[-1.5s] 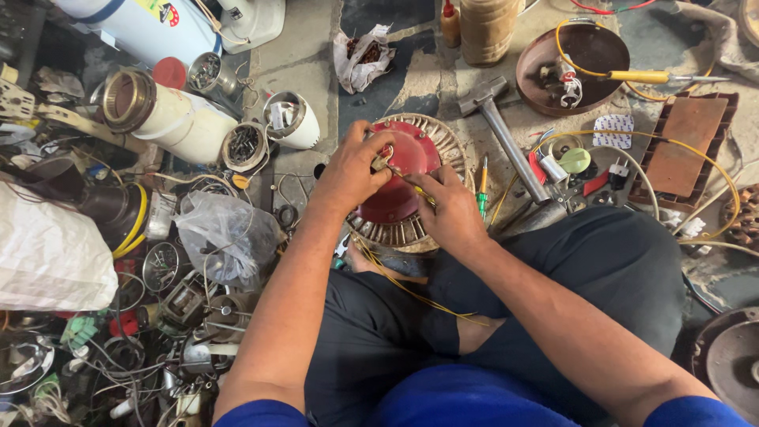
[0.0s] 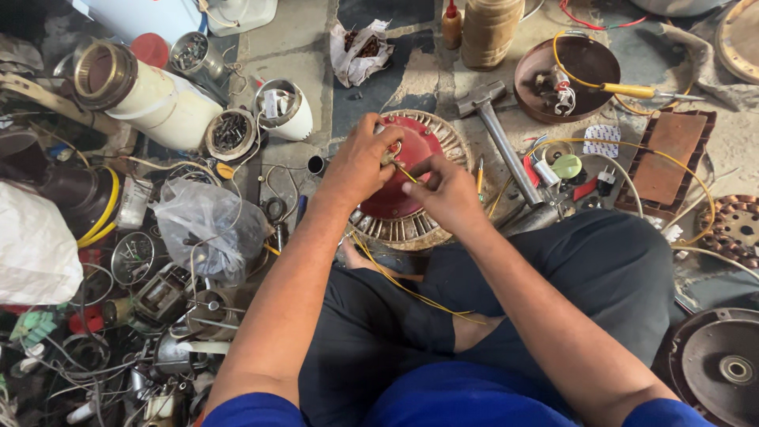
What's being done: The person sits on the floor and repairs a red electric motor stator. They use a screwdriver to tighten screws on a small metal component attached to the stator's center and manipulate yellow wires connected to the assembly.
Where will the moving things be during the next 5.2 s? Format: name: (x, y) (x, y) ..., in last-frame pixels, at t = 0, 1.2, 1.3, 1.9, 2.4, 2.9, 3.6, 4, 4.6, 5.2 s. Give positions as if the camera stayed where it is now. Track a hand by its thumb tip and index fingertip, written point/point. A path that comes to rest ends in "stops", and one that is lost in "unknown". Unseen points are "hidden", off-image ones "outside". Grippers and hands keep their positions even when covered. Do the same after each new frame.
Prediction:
yellow-handled screwdriver: (413, 179) (428, 126) (427, 133) (422, 136) (420, 141) (419, 146) (415, 156) (407, 157) (441, 158) (436, 195)
left hand: (392, 167)/(398, 134) (392, 167)/(368, 112) (395, 153)/(377, 118) (392, 139)/(380, 129) (389, 148)/(387, 139) (390, 158)/(367, 137) (401, 166)/(367, 137) (397, 167)/(367, 137) (395, 171)/(366, 122) (406, 159)/(378, 129)
right hand: (407, 182)/(417, 175) (408, 135)/(414, 127) (409, 141)/(411, 130) (406, 146)/(404, 136) (405, 149)/(401, 143) (402, 153)/(403, 143) (409, 159)/(409, 149) (404, 165)/(403, 149) (438, 171)/(434, 146) (426, 197)/(425, 174)

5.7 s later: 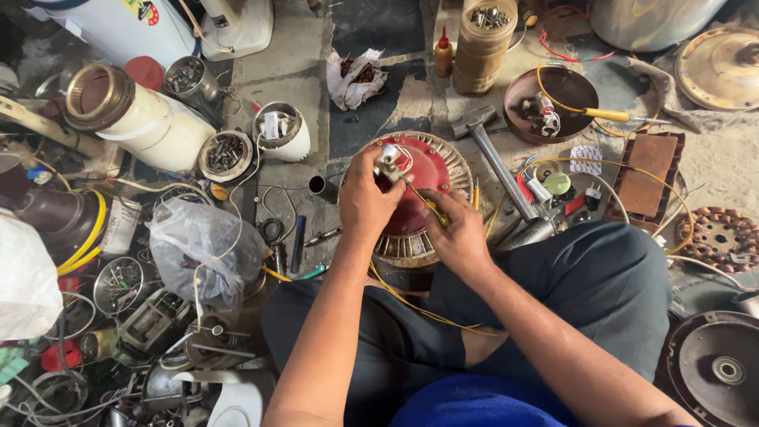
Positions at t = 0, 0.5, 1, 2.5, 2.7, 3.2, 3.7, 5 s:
yellow-handled screwdriver: (433, 210) (432, 206) (429, 202) (419, 175) (416, 172) (413, 172) (414, 168) (428, 205)
left hand: (410, 177)/(380, 150) (409, 176)/(380, 151) (409, 178)/(381, 150) (402, 191)/(389, 148) (402, 191)/(388, 148) (399, 189)/(388, 147) (401, 186)/(386, 146) (408, 182)/(402, 157)
right hand: (425, 213)/(424, 192) (428, 207)/(423, 188) (425, 201)/(426, 186) (406, 182)/(403, 170) (405, 181)/(404, 173) (402, 182)/(402, 171) (407, 177)/(406, 157) (421, 208)/(422, 191)

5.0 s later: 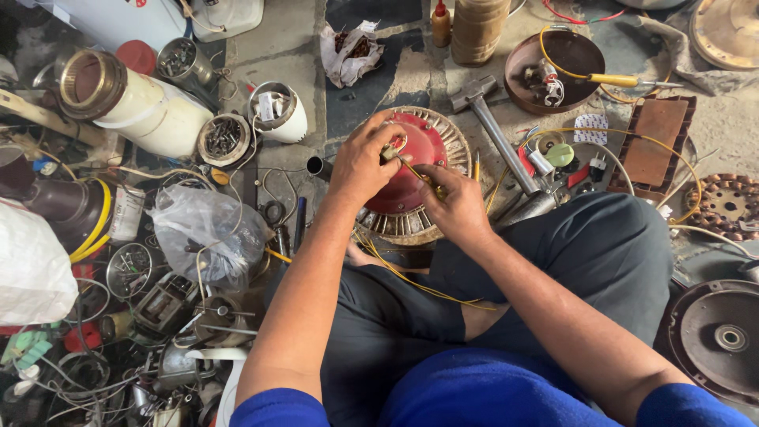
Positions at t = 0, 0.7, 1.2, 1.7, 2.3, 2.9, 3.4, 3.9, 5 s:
yellow-handled screwdriver: (427, 181) (418, 168) (416, 164) (418, 164) (422, 164) (447, 182) (455, 147) (425, 116) (431, 291)
yellow wire pair: (413, 283) (413, 283) (413, 283) (413, 283) (413, 283) (413, 283) (413, 283) (413, 283) (388, 282)
left hand: (407, 158)/(400, 132) (402, 159)/(401, 132) (402, 160)/(402, 131) (404, 159)/(404, 131) (405, 161)/(406, 130) (410, 160)/(409, 126) (353, 187)/(335, 171) (331, 176)/(331, 168) (356, 262)/(355, 257)
right hand: (420, 184)/(421, 167) (421, 173)/(428, 166) (422, 170)/(426, 169) (422, 166)/(425, 169) (424, 162)/(426, 168) (430, 160)/(423, 171) (437, 170)/(445, 127) (407, 140)/(430, 107) (417, 319)/(412, 288)

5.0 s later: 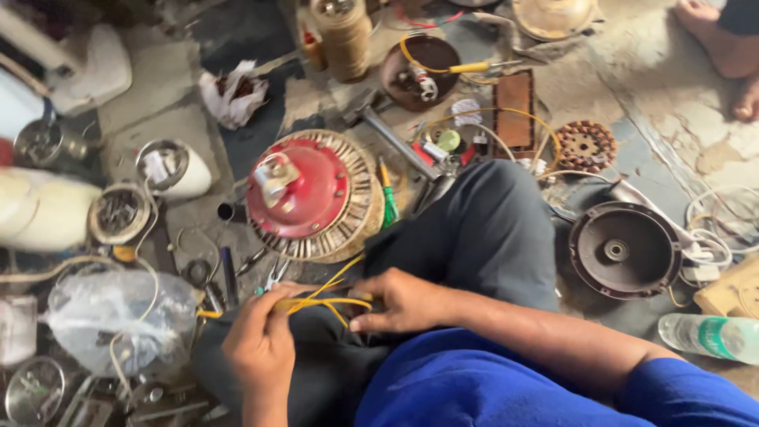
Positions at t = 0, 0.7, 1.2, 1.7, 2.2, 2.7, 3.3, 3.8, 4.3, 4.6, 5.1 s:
yellow-handled screwdriver: (362, 297) hidden hidden hidden hidden hidden (507, 147) (417, 293) stops
yellow wire pair: (318, 302) (481, 284) (377, 394) (383, 309) (399, 335) (286, 353) (307, 351) (317, 343) (314, 341) (314, 340) (322, 335)
wooden switch and socket box: (514, 111) (514, 111) (514, 111) (514, 111) (514, 111) (514, 111) (513, 93) (513, 108) (523, 112) (522, 63) (444, 126)
left hand: (280, 294)/(277, 289) (375, 328)/(404, 319) (301, 252)/(325, 242) (296, 241)/(306, 243) (333, 257)/(341, 256) (208, 289)/(210, 291) (218, 290)/(218, 293) (225, 293)/(225, 300) stops
right hand: (356, 327)/(346, 300) (526, 143)/(511, 128) (349, 269)/(315, 254) (377, 268)/(358, 251) (353, 266)/(361, 289) (516, 109)/(520, 108) (496, 116)/(496, 102) (451, 188)/(444, 176) (522, 87)/(530, 98) (509, 82)/(525, 65) (430, 155)/(429, 132)

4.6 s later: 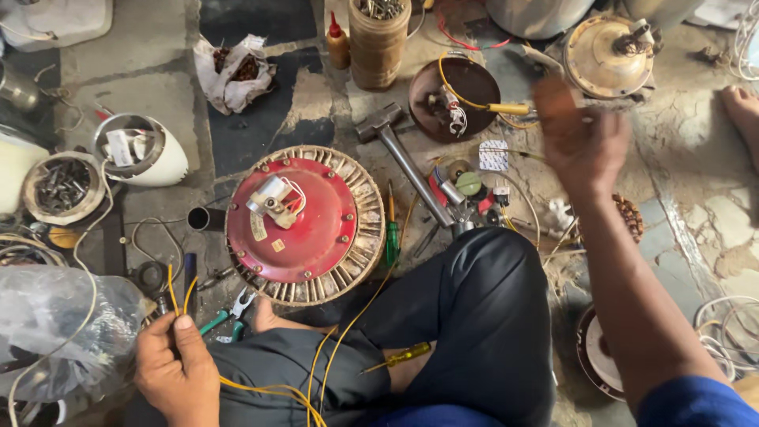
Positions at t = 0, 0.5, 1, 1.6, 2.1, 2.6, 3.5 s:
yellow wire pair: (275, 390) (286, 388) (289, 388) (292, 384) (298, 368) (284, 391) (286, 384)
wooden switch and socket box: (569, 125) (464, 165) (472, 154) stops
right hand: (548, 139)/(571, 126) (441, 191)/(445, 165) (458, 176)/(485, 126) (481, 170)/(488, 152) (414, 202)/(413, 192) (454, 174)/(456, 161) (566, 213)/(576, 196)

